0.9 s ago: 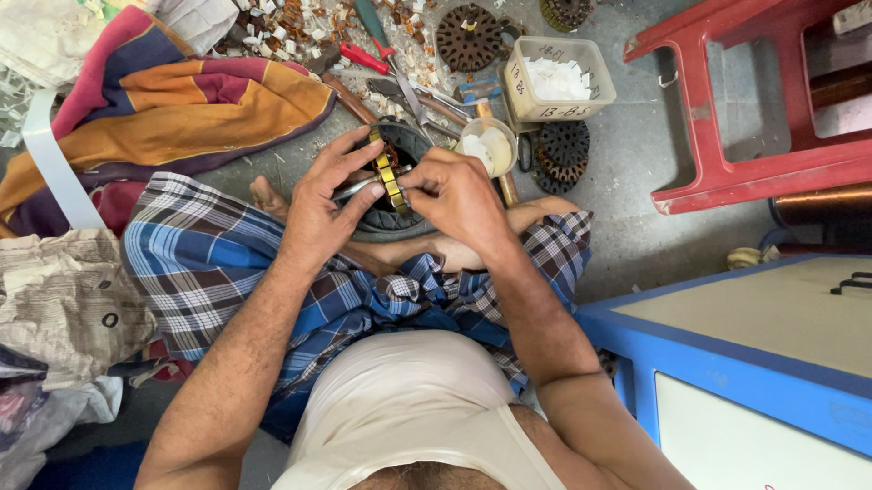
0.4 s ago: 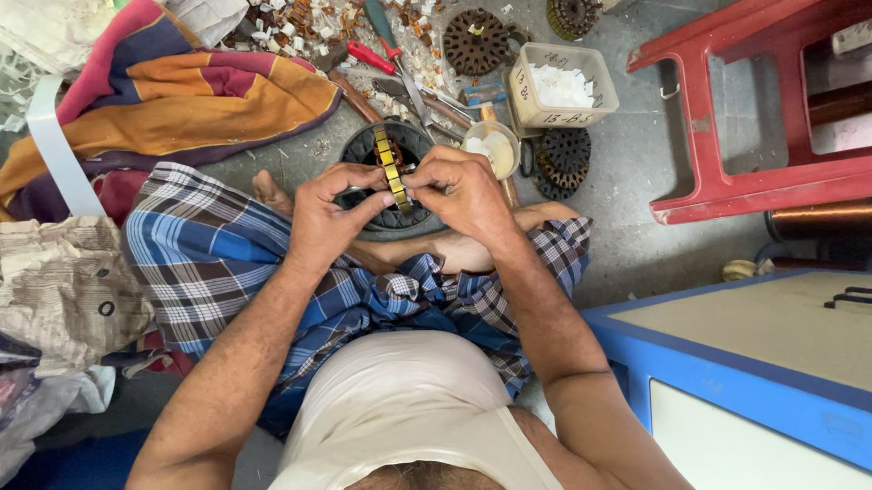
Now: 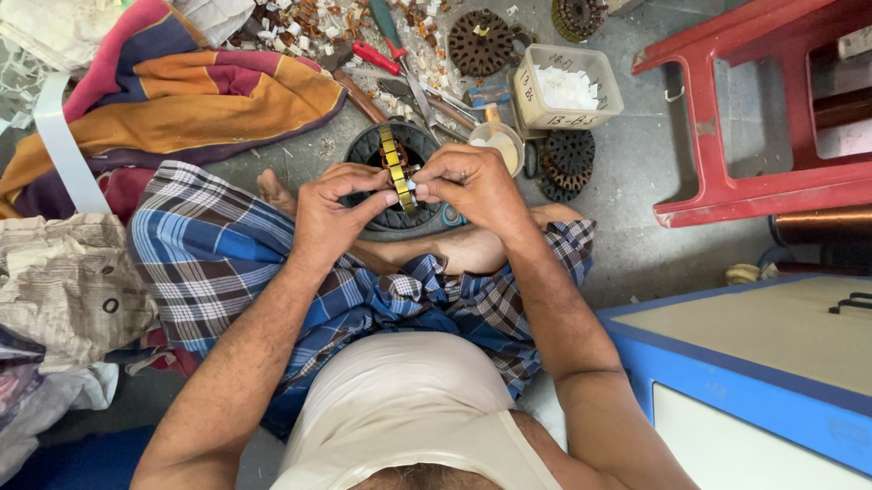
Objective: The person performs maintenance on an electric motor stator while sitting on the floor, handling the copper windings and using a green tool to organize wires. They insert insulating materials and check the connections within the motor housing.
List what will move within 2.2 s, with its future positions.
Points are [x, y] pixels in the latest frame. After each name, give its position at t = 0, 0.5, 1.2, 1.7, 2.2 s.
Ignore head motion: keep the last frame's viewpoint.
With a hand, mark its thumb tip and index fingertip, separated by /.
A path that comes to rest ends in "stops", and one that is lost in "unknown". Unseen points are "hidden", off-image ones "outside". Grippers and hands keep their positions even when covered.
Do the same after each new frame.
left hand: [393, 200]/[387, 178] [393, 196]/[385, 180] [387, 188]/[376, 175] [406, 227]/[378, 117] [410, 231]/[394, 126]
right hand: [421, 187]/[417, 179] [412, 189]/[414, 182] [411, 182]/[411, 152] [483, 182]/[490, 173] [439, 204]/[440, 193]

